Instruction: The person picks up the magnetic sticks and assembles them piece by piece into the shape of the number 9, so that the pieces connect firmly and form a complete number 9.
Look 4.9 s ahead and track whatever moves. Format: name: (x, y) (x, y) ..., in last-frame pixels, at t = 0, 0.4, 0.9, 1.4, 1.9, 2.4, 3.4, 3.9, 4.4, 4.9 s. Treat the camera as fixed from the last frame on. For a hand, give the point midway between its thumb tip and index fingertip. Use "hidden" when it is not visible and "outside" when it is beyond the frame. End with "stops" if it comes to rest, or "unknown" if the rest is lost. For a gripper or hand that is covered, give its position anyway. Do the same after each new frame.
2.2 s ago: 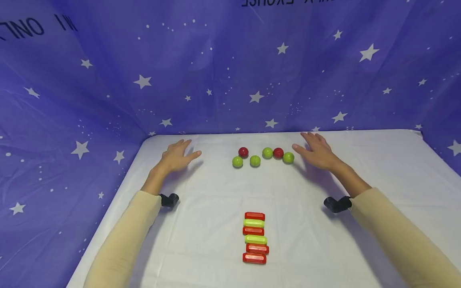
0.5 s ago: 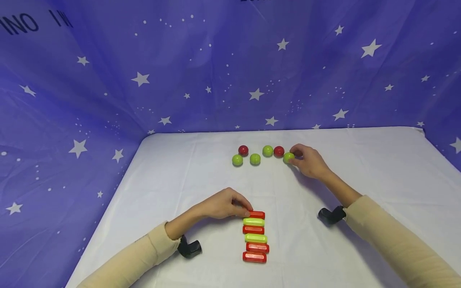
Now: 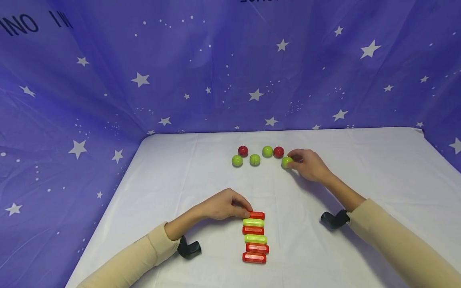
green magnetic ball: (287, 162) (281, 175) (279, 180) stops
red magnetic stick: (255, 216) (255, 216) (254, 215) (254, 214) (255, 213) (255, 202) (262, 181) stops
left hand: (249, 216) (249, 216) (249, 215) (250, 216) (250, 215) (250, 203) (256, 181) stops
right hand: (287, 161) (281, 174) (279, 181) stops

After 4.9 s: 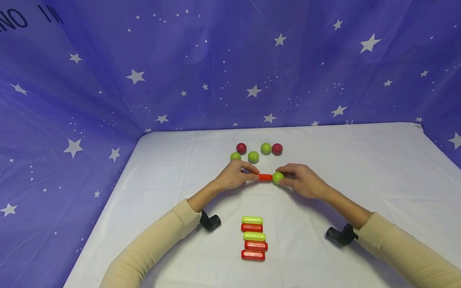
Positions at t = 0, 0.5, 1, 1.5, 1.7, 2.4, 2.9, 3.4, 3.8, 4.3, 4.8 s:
green magnetic ball: (236, 158) (236, 158) (236, 158) (236, 158) (236, 158) (235, 158) (235, 158) (234, 159) (234, 162) (239, 168) (243, 175)
left hand: (258, 177) (257, 177) (252, 175) (238, 158) (234, 154) (235, 158) (234, 158) (234, 159) (233, 161) (239, 168) (243, 174)

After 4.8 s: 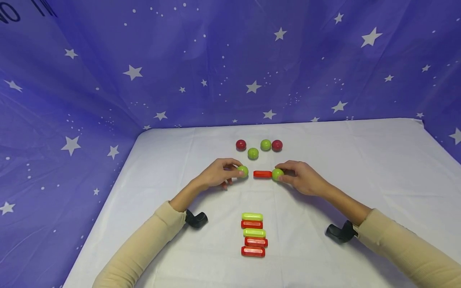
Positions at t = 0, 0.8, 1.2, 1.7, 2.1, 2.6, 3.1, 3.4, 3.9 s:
left hand: (242, 171) (247, 175) (247, 174) (247, 175) (246, 174) (245, 175) (253, 209) (254, 215) (254, 217)

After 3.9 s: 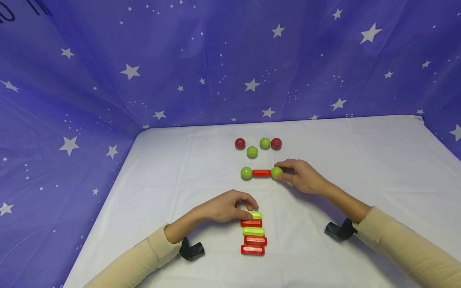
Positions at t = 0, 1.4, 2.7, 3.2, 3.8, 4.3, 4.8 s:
yellow-green magnetic stick: (253, 215) (242, 200) (244, 195) (245, 190) stops
left hand: (253, 216) (243, 204) (245, 190) (243, 185) stops

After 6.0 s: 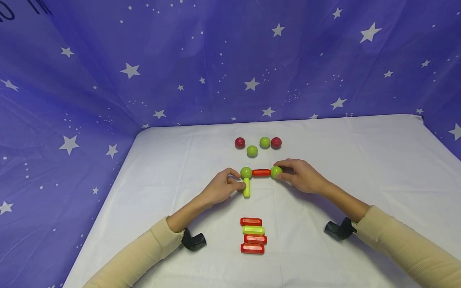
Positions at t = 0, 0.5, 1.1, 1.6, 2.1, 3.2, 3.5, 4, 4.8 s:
left hand: (242, 183) (241, 180) (239, 163) (246, 156) (248, 149) (252, 151) (251, 151) (251, 151) (247, 153)

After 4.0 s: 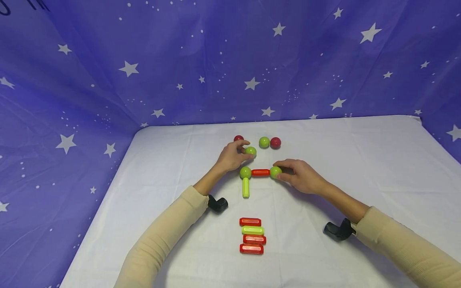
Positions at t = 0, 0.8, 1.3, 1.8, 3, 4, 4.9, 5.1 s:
green magnetic ball: (251, 152) (246, 153) (242, 157) (240, 166) (245, 195) (246, 204) stops
left hand: (250, 151) (247, 152) (243, 155) (241, 166) (246, 197) (248, 204) stops

